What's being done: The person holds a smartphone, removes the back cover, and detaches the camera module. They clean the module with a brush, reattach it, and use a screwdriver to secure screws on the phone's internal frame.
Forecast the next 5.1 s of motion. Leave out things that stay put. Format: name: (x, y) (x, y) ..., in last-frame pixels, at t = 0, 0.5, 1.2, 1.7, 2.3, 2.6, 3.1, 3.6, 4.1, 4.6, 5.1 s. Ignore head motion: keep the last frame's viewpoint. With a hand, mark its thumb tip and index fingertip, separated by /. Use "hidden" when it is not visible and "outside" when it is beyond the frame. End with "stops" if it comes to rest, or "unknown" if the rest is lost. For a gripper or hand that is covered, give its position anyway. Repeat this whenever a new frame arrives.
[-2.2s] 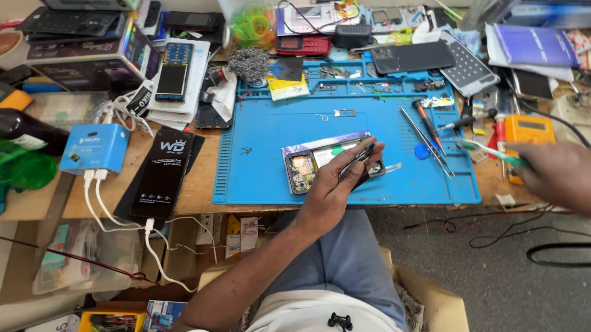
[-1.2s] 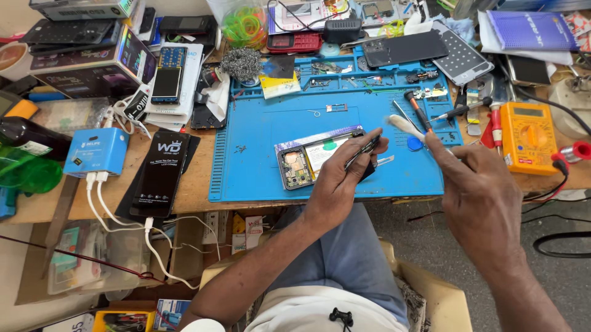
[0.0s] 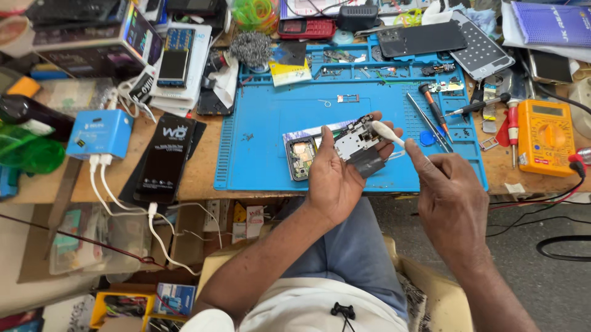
green and white toothbrush: (404, 146) (405, 146) (395, 144) (442, 112) (447, 121) stops
black phone frame with camera cover plate: (360, 145) (357, 148) (357, 153) (355, 152) (393, 138) (408, 189) (345, 119) (318, 134) (325, 147) stops
left hand: (321, 127)/(374, 117) (322, 127)/(371, 120) (317, 130)/(367, 120) (318, 133)/(369, 122) (363, 149)/(370, 127) (293, 149)/(307, 137) (299, 188)/(280, 128) (302, 191)/(284, 138) (301, 187)/(282, 138) (300, 190)/(279, 136) (294, 196)/(278, 136)
right hand: (414, 184)/(397, 158) (416, 176)/(396, 153) (408, 166)/(393, 137) (451, 144)/(442, 119) (400, 153)/(402, 144) (427, 168)/(414, 155) (352, 110)/(346, 94) (293, 105)/(285, 102) (298, 135)/(295, 137) (299, 138)/(297, 138) (302, 138)/(296, 137)

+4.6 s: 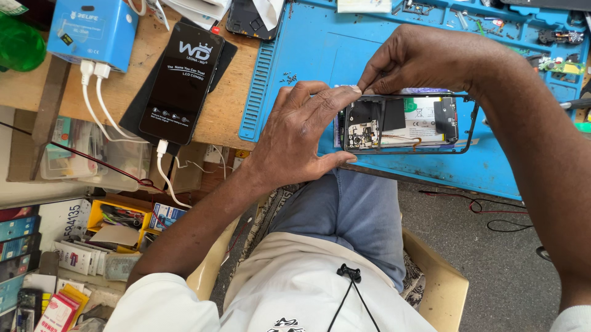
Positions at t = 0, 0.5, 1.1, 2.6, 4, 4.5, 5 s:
black phone frame with camera cover plate: (406, 123) (405, 124) (403, 124) (398, 123) (366, 169) (349, 183) (341, 223)
opened smartphone with white battery: (403, 124) (403, 124) (403, 124) (399, 123) (372, 163) (361, 172) (348, 214)
left hand: (353, 165)/(356, 90) (344, 170)/(354, 90) (341, 163)/(352, 96) (348, 166)/(360, 101) (299, 155)/(369, 116) (284, 169)/(328, 116) (307, 192)/(357, 175)
right hand: (368, 94)/(362, 92) (372, 96)/(362, 90) (373, 95)/(362, 89) (417, 157)/(404, 93) (366, 212)/(400, 148) (349, 224)/(386, 165) (375, 209)/(393, 174)

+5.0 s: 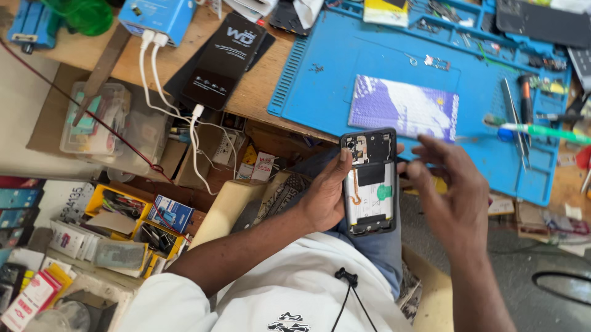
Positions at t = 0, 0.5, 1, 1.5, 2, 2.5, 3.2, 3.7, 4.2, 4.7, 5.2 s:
black phone frame with camera cover plate: (370, 182) (379, 222) (376, 243) (382, 235) (383, 239) (384, 249) (380, 244) (375, 228) (404, 253) (393, 257) (393, 255)
opened smartphone with white battery: (370, 184) (379, 226) (375, 249) (380, 242) (382, 247) (385, 257) (382, 251) (376, 234) (404, 259) (392, 265) (393, 262)
left hand: (344, 148)/(386, 141) (368, 187)/(376, 200) (377, 216)/(382, 224) (369, 220)/(380, 223) (375, 214)/(385, 215) (396, 236)/(397, 225) (391, 225)/(387, 217) (377, 193)/(378, 193) (384, 235)/(393, 220) (383, 246)/(390, 236) (389, 244)/(393, 239)
right hand: (408, 163)/(423, 136) (413, 196)/(408, 188) (410, 224)/(409, 217) (406, 230)/(404, 223) (406, 240)/(406, 229) (388, 242)/(396, 235) (384, 233)/(389, 229) (388, 235)/(393, 223) (409, 256)/(421, 243) (409, 268)/(421, 257) (408, 258)/(417, 244)

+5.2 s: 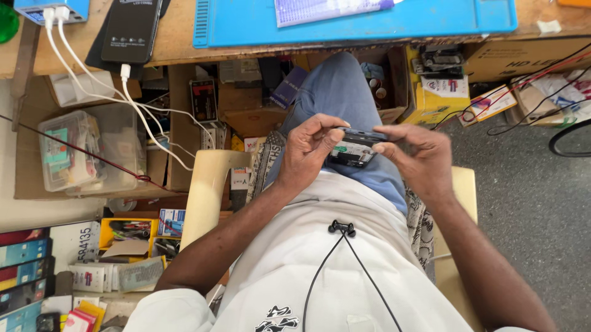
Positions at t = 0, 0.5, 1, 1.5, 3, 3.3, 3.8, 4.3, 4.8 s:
black phone frame with camera cover plate: (356, 147) (356, 138) (353, 136) (351, 138) (370, 162) (369, 156) (364, 149) (360, 109) (385, 13)
opened smartphone with white battery: (354, 150) (354, 141) (353, 137) (351, 139) (369, 165) (368, 159) (364, 152) (362, 111) (387, 14)
left hand: (341, 132)/(347, 129) (323, 122)/(332, 118) (345, 133)/(346, 131) (336, 132)/(336, 130) (374, 122)/(374, 124) (369, 115)/(366, 118) (363, 109)/(361, 116) (332, 50)/(339, 62) outside
right hand: (375, 146)/(377, 128) (370, 142)/(371, 128) (360, 142)/(364, 133) (373, 143)/(377, 135) (384, 138)/(384, 126) (379, 130)/(377, 123) (381, 131)/(375, 125) (367, 133)/(383, 69) (401, 44)/outside

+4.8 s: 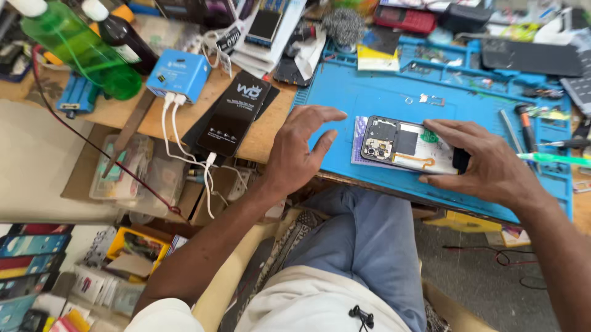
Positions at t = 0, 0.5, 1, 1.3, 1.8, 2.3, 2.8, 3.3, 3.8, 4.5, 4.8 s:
black phone frame with camera cover plate: (414, 147) (375, 126) stops
opened smartphone with white battery: (416, 148) (374, 128) stops
black and silver screwdriver: (571, 144) (571, 144) (522, 106) (519, 95) (526, 107) (463, 137) (392, 170) (291, 59) (284, 69) (362, 78) (379, 102)
left hand: (336, 131)/(344, 110) (366, 160)/(369, 99) (352, 163)/(350, 105) (342, 153)/(344, 109) (321, 158)/(317, 124) (351, 165)/(356, 142) (336, 176)/(340, 171) (242, 105)/(238, 97) (245, 112)/(237, 99) (301, 149)/(292, 111) (328, 149)/(316, 96)
right hand: (427, 183)/(427, 122) (389, 170)/(412, 104) (511, 114)/(513, 107) (491, 107)/(502, 104) (517, 101)/(514, 90) (462, 143)/(455, 129) (382, 186)/(380, 172) (288, 78)/(297, 65) (284, 88)/(289, 76) (349, 88)/(378, 65) (364, 108)/(411, 81)

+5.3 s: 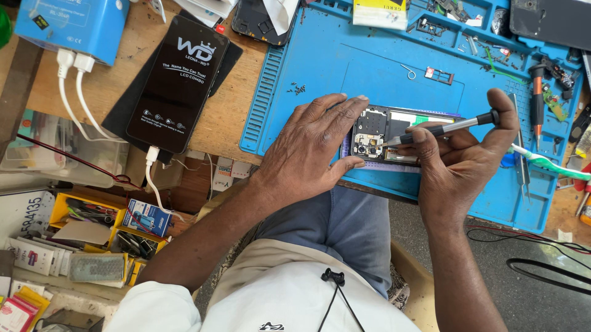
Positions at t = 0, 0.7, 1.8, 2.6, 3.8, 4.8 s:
black and silver screwdriver: (443, 130) (442, 131) (402, 140) (398, 142) (342, 39) (363, 35)
left hand: (360, 167)/(360, 97) (361, 169)/(360, 98) (359, 174)/(362, 101) (360, 167)/(361, 94) (248, 84)/(240, 63) (304, 85)/(299, 76)
right hand: (416, 130)/(491, 103) (416, 134)/(490, 108) (392, 155)/(402, 114) (387, 154)/(399, 109) (331, 46)/outside (352, 37)/outside

